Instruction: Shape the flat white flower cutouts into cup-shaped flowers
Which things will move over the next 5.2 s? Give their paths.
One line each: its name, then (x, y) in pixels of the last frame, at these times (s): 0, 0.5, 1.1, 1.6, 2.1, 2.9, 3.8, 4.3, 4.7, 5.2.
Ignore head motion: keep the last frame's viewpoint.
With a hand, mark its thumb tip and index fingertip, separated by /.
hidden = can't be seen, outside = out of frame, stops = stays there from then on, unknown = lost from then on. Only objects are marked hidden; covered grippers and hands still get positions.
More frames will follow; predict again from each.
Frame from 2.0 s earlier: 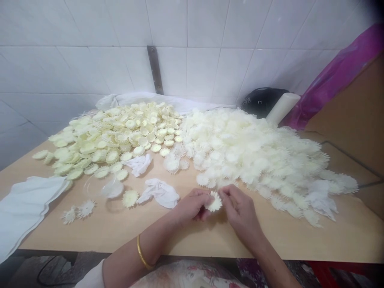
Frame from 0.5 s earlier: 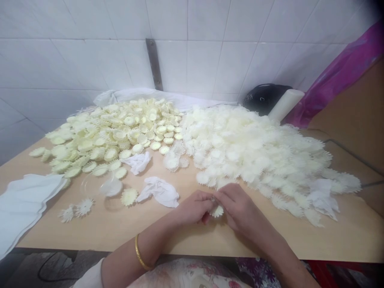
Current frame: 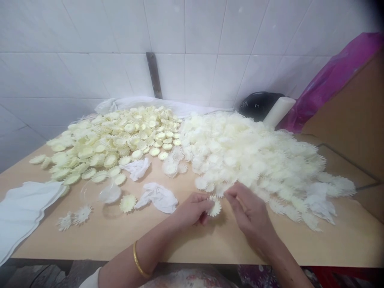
small stack of white flower cutouts: (214, 206) (215, 213) (212, 201) (211, 198) (197, 161) (197, 166) (197, 165) (198, 164) (200, 167) (194, 166)
left hand: (213, 205)/(209, 216) (214, 208)/(210, 220) (214, 197)/(208, 209) (211, 188)/(209, 201) (191, 151)/(194, 162) (198, 159)/(198, 166) (198, 159)/(195, 164) (199, 164)/(194, 165) (199, 163)/(195, 170) (194, 158)/(190, 170)
right hand: (232, 196)/(229, 203) (221, 205)/(214, 208) (243, 190)/(246, 201) (217, 191)/(215, 199) (205, 156)/(206, 163) (200, 165)/(204, 168) (201, 165)/(203, 168) (205, 162)/(204, 162) (202, 162)/(203, 169) (200, 163)/(200, 165)

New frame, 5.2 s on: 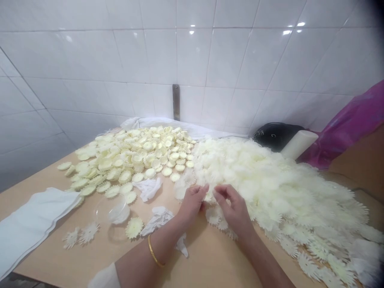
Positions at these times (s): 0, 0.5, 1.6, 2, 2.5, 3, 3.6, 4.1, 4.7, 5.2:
small stack of white flower cutouts: (209, 195) (213, 197) (213, 197) (217, 201) (208, 207) (214, 197) (225, 198) (218, 198) (226, 200) (213, 209)
left hand: (209, 186)/(204, 198) (220, 197)/(213, 199) (220, 200)/(216, 204) (225, 203)/(217, 211) (211, 204)/(204, 214) (216, 184)/(211, 200) (225, 194)/(219, 205) (225, 198)/(218, 205) (231, 199)/(226, 209) (215, 207)/(212, 217)
right hand: (217, 194)/(216, 195) (220, 194)/(222, 203) (217, 192)/(216, 192) (226, 189)/(229, 201) (230, 196)/(226, 189) (219, 190)/(218, 196) (230, 188)/(231, 196) (222, 192)/(227, 203) (236, 184)/(237, 199) (257, 186)/(256, 197)

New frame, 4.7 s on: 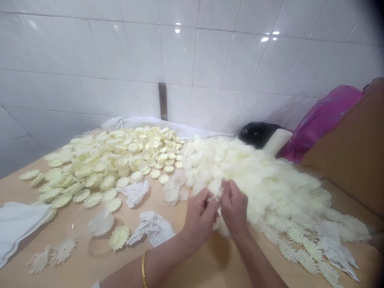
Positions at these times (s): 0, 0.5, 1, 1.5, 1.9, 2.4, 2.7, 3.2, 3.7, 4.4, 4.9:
small stack of white flower cutouts: (214, 198) (202, 209) (211, 207) (202, 196) (211, 198) (207, 201) (202, 256) (213, 212) (200, 194) (206, 198) (212, 197)
left hand: (219, 197)/(215, 208) (204, 207)/(202, 217) (214, 201)/(204, 209) (200, 188)/(201, 201) (211, 198)/(207, 208) (211, 199)/(205, 208) (206, 244)/(196, 259) (213, 209)/(204, 216) (201, 183)/(205, 196) (207, 192)/(205, 203) (212, 197)/(212, 205)
right hand: (224, 183)/(225, 197) (243, 183)/(242, 193) (224, 194)/(221, 198) (203, 192)/(206, 198) (216, 185)/(219, 199) (205, 195)/(208, 205) (257, 177)/(250, 185) (230, 204)/(226, 208) (203, 192)/(203, 195) (209, 192)/(210, 199) (214, 188)/(219, 197)

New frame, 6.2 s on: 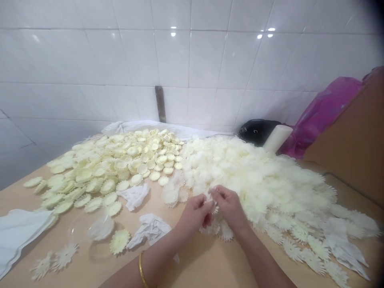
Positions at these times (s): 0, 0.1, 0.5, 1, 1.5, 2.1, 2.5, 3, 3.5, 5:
small stack of white flower cutouts: (211, 201) (216, 204) (207, 205) (204, 206) (207, 201) (199, 203) (197, 203) (195, 201) (202, 204) (201, 205)
left hand: (215, 200)/(208, 210) (218, 204)/(209, 215) (208, 199)/(203, 207) (208, 201)/(201, 211) (207, 201)/(206, 209) (201, 197)/(200, 204) (200, 197)/(198, 204) (197, 195)/(194, 203) (202, 199)/(200, 211) (203, 200)/(199, 209)
right hand: (210, 190)/(214, 202) (216, 187)/(222, 200) (228, 189)/(223, 191) (210, 203)/(209, 205) (216, 202)/(213, 191) (221, 200)/(220, 207) (225, 202)/(224, 208) (225, 202)/(224, 209) (229, 201)/(228, 207) (225, 203)/(224, 208)

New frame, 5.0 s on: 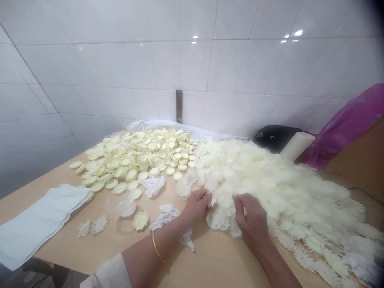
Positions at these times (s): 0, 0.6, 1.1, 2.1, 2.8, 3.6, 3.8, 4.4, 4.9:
small stack of white flower cutouts: (212, 200) (204, 192) (210, 193) (212, 191) (216, 195) (213, 194) (211, 191) (209, 190) (212, 193)
left hand: (215, 196)/(210, 203) (206, 186)/(205, 197) (209, 187)/(208, 197) (212, 190)/(209, 201) (214, 192)/(215, 195) (205, 173)/(210, 188) (212, 187)/(208, 191) (210, 184)/(206, 190) (213, 188)/(215, 193)
right hand: (237, 200)/(235, 206) (207, 188)/(207, 188) (213, 189)/(213, 194) (220, 183)/(216, 182) (218, 184)/(227, 198) (221, 192)/(215, 189) (219, 193)/(211, 192) (213, 189)/(212, 191) (215, 188)/(216, 193)

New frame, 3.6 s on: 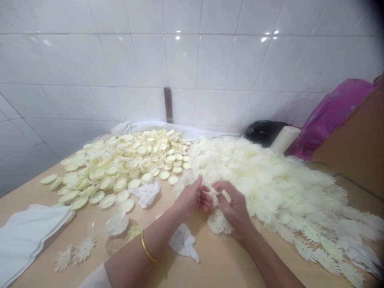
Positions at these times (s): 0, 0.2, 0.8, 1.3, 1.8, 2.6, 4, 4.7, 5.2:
left hand: (202, 174)/(209, 190) (211, 189)/(207, 193) (209, 186)/(205, 192) (212, 190)/(215, 195) (214, 195)/(212, 199) (215, 195)/(210, 201) (213, 191)/(212, 199) (213, 194)/(208, 200) (209, 196)/(205, 194)
right hand: (221, 194)/(214, 191) (219, 195)/(211, 194) (213, 191)/(211, 193) (214, 190)/(216, 195) (218, 188)/(222, 198) (235, 177)/(228, 190) (227, 181)/(229, 196) (218, 188)/(223, 197) (222, 187)/(222, 193)

